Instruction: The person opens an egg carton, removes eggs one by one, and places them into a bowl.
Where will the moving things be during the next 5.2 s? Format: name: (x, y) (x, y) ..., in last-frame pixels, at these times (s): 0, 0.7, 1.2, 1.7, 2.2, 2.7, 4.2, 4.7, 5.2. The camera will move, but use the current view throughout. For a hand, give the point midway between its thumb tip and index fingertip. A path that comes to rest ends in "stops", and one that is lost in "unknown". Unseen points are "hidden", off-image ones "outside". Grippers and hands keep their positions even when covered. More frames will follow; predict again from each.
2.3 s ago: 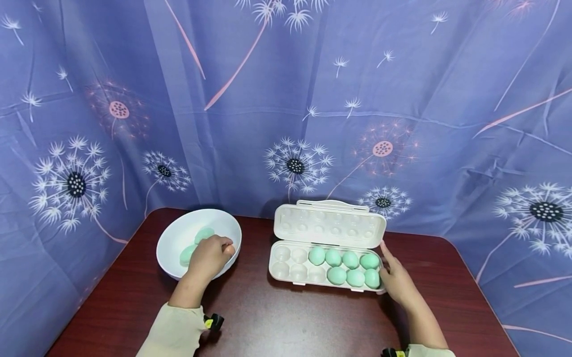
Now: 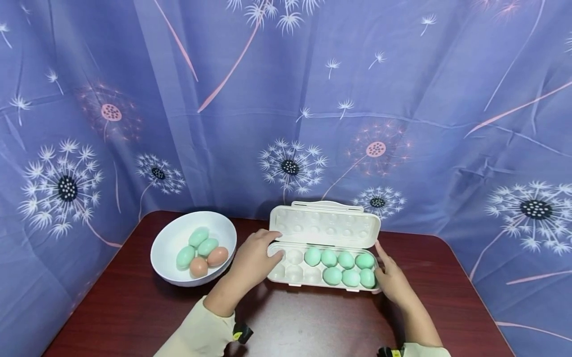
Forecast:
mint green egg: (312, 256) (312, 256) (312, 256) (315, 257) (315, 257) (315, 256) (313, 254) (305, 250) (293, 247)
left hand: (285, 243) (305, 251) (316, 256) (321, 257) (318, 256) (318, 257) (319, 255) (311, 251) (298, 247)

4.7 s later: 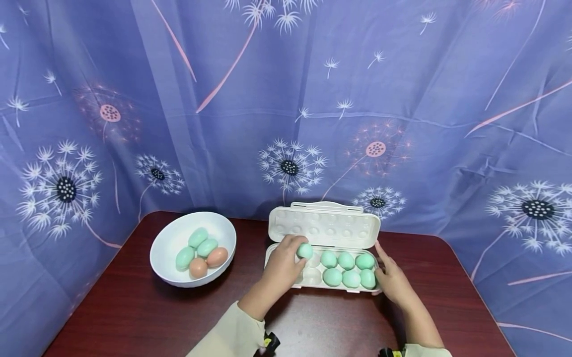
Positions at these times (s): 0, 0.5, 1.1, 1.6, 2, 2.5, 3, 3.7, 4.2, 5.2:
mint green egg: (305, 251) (292, 248) (269, 248) (248, 248) (233, 248) (213, 243) (207, 252) (206, 260) (206, 262) (209, 263)
left hand: (310, 252) (298, 248) (275, 248) (255, 248) (239, 247) (219, 242) (212, 250) (213, 260) (211, 260) (214, 264)

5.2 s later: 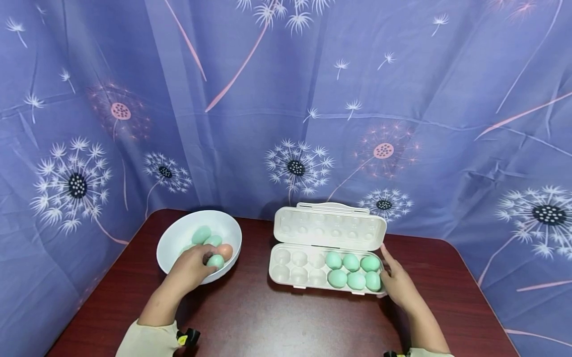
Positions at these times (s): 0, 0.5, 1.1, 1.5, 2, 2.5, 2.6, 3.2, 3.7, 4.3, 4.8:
left hand: (220, 263) (221, 263) (221, 261) (224, 245) (243, 244) (265, 252) (271, 254) (296, 260) (314, 265) (336, 274) (343, 278)

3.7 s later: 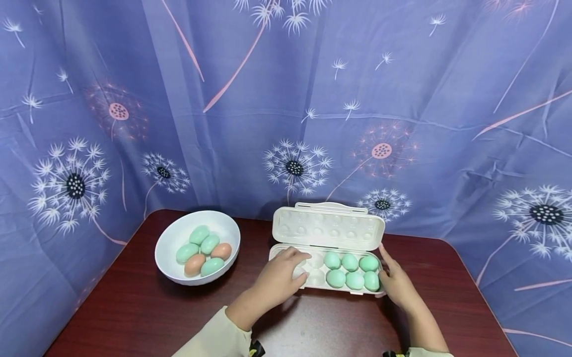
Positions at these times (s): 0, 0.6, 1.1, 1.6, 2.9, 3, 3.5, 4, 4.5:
mint green egg: (335, 279) (335, 279) (335, 279) (339, 278) (338, 275) (338, 275) (338, 274) (337, 271) (328, 265)
left hand: (313, 265) (334, 274) (341, 278) (347, 277) (345, 273) unknown

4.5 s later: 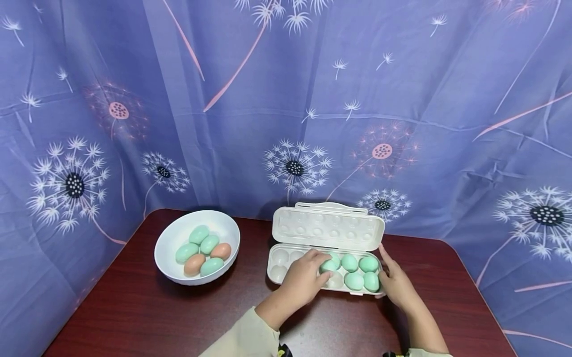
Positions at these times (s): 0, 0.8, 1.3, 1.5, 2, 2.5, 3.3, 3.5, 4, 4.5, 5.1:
mint green egg: (328, 266) (314, 259) (296, 252) (288, 249) (270, 247) (253, 249) (217, 244) (209, 246) (198, 257) (196, 264) (196, 266)
left hand: (335, 265) (320, 257) (303, 249) (295, 248) (277, 244) (261, 247) (221, 242) (215, 244) (205, 252) (202, 260) (206, 265)

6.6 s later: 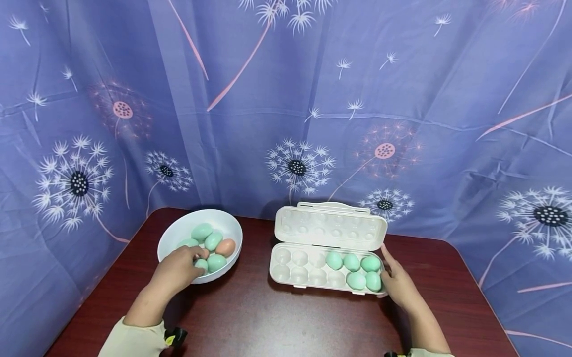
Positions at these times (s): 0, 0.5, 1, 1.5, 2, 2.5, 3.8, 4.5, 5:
left hand: (208, 266) (210, 266) (210, 267) (211, 268) (213, 248) (241, 237) (300, 250) (322, 256) (333, 256)

